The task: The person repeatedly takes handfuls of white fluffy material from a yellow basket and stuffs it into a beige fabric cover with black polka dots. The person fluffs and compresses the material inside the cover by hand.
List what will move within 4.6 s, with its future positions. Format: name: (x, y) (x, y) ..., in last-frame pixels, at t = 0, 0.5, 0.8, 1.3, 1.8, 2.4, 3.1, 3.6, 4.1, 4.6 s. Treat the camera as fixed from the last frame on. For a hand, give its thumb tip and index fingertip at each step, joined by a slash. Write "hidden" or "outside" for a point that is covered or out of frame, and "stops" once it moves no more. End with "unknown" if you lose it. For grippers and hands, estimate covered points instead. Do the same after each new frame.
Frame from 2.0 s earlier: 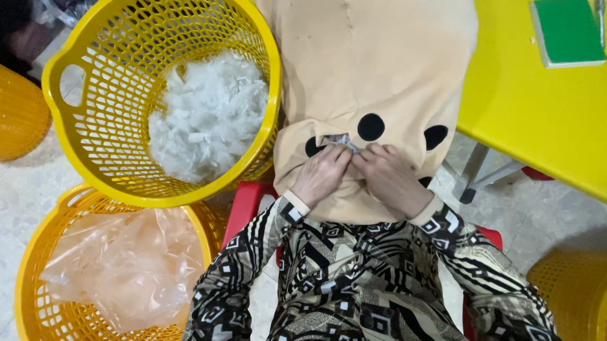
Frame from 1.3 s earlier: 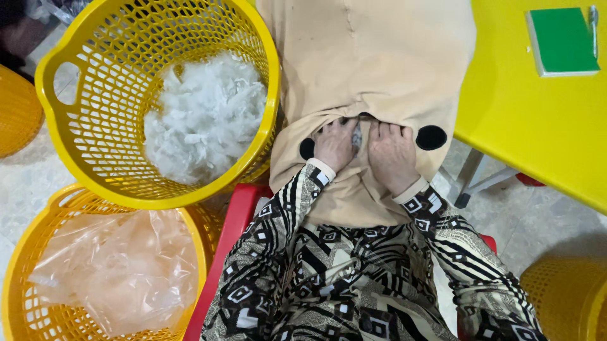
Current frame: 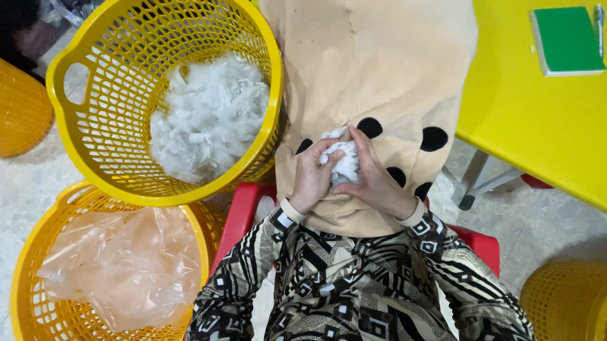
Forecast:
beige fabric cover with black dots: (370, 104) (376, 103) (369, 105) (379, 97) (389, 83) stops
clump of white stuffing: (342, 159) (355, 169) (355, 169) (371, 157) (396, 157) (342, 129) (263, 126) (220, 118) (222, 90) (177, 119)
left hand: (341, 153)/(341, 144) (351, 175)/(349, 154) (349, 175)/(334, 143) (343, 139)/(340, 143) (272, 90)/(286, 101) (272, 155)/(259, 118) (237, 130)/(248, 140) (142, 96)/(136, 99) (188, 161)/(167, 138) (178, 147)/(183, 137)
right hand: (334, 188)/(352, 124) (370, 171)/(361, 146) (373, 173)/(367, 146) (384, 150)/(388, 133) (404, 141)/(407, 126) (340, 113)/(340, 92) (250, 119)/(249, 98) (227, 114)/(225, 101) (205, 83)/(222, 69) (160, 115)/(166, 107)

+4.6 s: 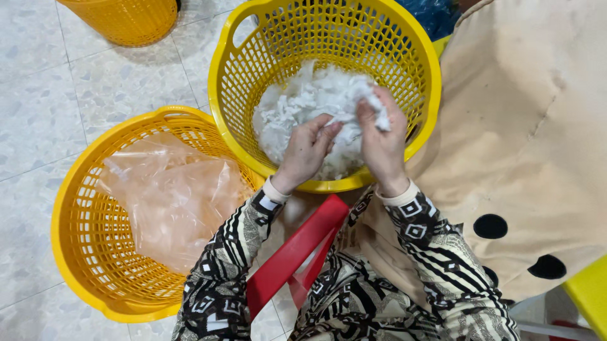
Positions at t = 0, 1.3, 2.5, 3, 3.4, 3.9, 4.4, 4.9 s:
beige fabric cover with black dots: (522, 166) (522, 166) (478, 161) (484, 168) (489, 170) (492, 170) (511, 156) (511, 156)
small clump of white stuffing: hidden hidden hidden hidden (458, 213) (462, 204) (492, 220) (456, 125)
left hand: (341, 128)/(343, 121) (449, 206)/(471, 196) (425, 222)/(445, 186) (433, 215)/(448, 200) (444, 204)/(455, 196) (458, 197)/(469, 191) (502, 205)/(493, 208) (340, 31)/(329, 45)
right hand: (362, 98)/(362, 92) (541, 204)/(547, 191) (455, 226)/(450, 221) (469, 228)/(475, 217) (486, 225)/(501, 207) (486, 203)/(488, 193) (509, 192)/(502, 203) (484, 86)/(470, 96)

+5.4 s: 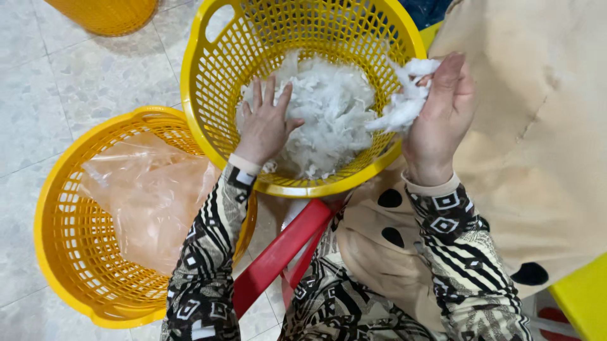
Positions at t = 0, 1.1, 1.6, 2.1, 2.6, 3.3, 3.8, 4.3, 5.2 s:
beige fabric cover with black dots: (512, 170) (512, 170) (512, 170) (501, 198) (475, 180) (471, 175) (475, 171) (482, 176) (523, 133)
small clump of white stuffing: (406, 95) (283, 78) hidden hidden hidden hidden hidden hidden hidden
small clump of white stuffing: hidden hidden hidden hidden hidden hidden (448, 231) (456, 242) (458, 179)
left hand: (303, 117)/(287, 81) (292, 95)/(276, 89) (354, 133)/(358, 105) (418, 246)/(422, 228) (420, 252)/(430, 252) (437, 245)/(456, 232) (424, 238)/(437, 232) (433, 244)/(461, 236) (453, 180)/(458, 162)
right hand: (456, 62)/(423, 78) (353, 120)/(353, 81) (463, 157)/(468, 127) (474, 264)/(478, 245) (467, 241)/(472, 231) (484, 256)/(485, 247) (474, 253)/(487, 234) (498, 272)/(500, 245) (532, 188)/(502, 155)

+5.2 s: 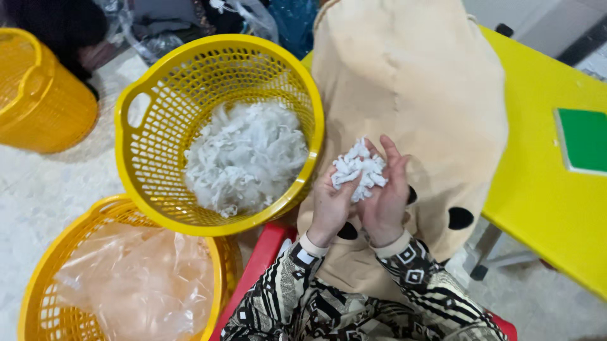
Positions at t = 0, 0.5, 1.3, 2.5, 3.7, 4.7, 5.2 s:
beige fabric cover with black dots: (406, 137) (406, 137) (406, 137) (406, 137) (436, 169) (434, 159) (432, 134)
small clump of white stuffing: (359, 170) (269, 130) (242, 154) (270, 132) hidden hidden hidden
small clump of white stuffing: hidden hidden hidden hidden hidden (381, 210) (349, 171)
left hand: (357, 173)/(357, 157) (261, 120)/(272, 130) (227, 151)/(237, 146) (243, 167)/(221, 142) (398, 230)/(407, 208) (385, 203)/(387, 199) (337, 172)/(341, 153)
right hand: (408, 159)/(381, 141) (271, 109)/(274, 122) (255, 125)/(249, 95) (264, 133)/(275, 131) (423, 226)/(425, 206) (435, 222)/(435, 208) (347, 184)/(350, 157)

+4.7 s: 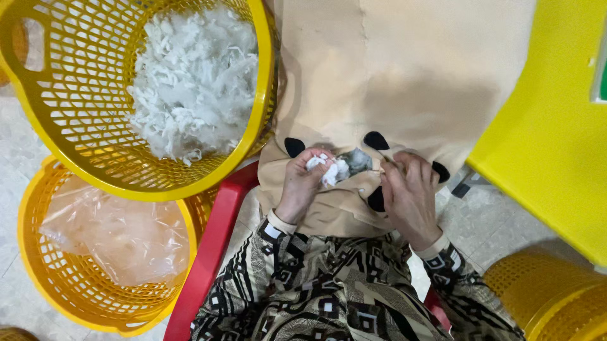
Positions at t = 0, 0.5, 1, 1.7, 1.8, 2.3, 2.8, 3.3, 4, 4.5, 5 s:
beige fabric cover with black dots: (394, 99) (393, 67) (393, 67) (393, 67) (393, 67) (384, 101) (357, 80) (361, 84) (359, 86) (366, 83) (383, 82)
small clump of white stuffing: (328, 169) (275, 138) (210, 67) hidden hidden hidden hidden hidden hidden hidden hidden
large wad of white stuffing: hidden hidden hidden hidden hidden hidden hidden (322, 140) (316, 147) (326, 143) (346, 150)
left hand: (332, 161)/(334, 157) (258, 143)/(262, 117) (86, 104)/(72, 87) (138, 95)/(106, 73) (214, 118)/(205, 103) (335, 165)/(338, 155) (300, 157)/(294, 123) (291, 158)/(288, 121) (304, 143)/(306, 131) (317, 154)/(315, 135) (329, 178)/(311, 119)
right hand: (383, 178)/(384, 163) (278, 151)/(275, 120) (210, 73)/(207, 59) (269, 62)/(253, 33) (322, 100)/(313, 86) (367, 187)/(370, 177) (320, 139)/(323, 109) (341, 146)/(334, 140) (322, 172)/(329, 150) (341, 153)/(336, 121) (365, 159)/(358, 136)

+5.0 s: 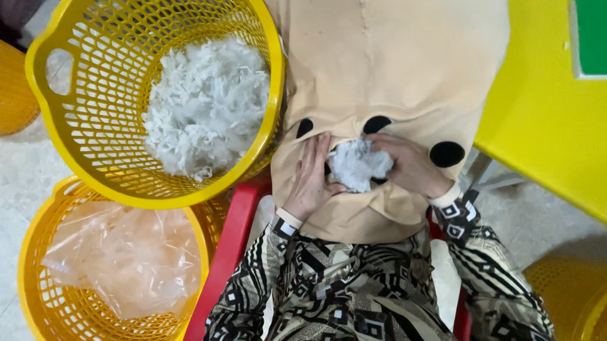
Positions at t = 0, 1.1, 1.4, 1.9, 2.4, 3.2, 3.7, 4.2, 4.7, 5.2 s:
beige fabric cover with black dots: (387, 99) (389, 51) stops
large wad of white stuffing: (358, 164) (378, 113) (236, 63) (182, 80) (206, 98) (220, 74) (190, 105) (206, 107) (235, 130) (210, 115)
left hand: (343, 193)/(323, 136) (281, 98)/(301, 94) (221, 87)/(204, 57) (170, 84)/(167, 87) (182, 81)/(186, 89) (160, 98)/(180, 88) (197, 116)/(188, 108) (192, 127)/(188, 110) (216, 156)/(212, 139) (186, 92)/(186, 94)
right hand: (378, 172)/(370, 150) (396, 130)/(397, 101) (254, 76)/(242, 29) (186, 97)/(182, 80) (198, 102)/(197, 86) (236, 89)/(233, 74) (193, 97)/(193, 84) (192, 71)/(196, 79) outside (190, 82)/(195, 82)

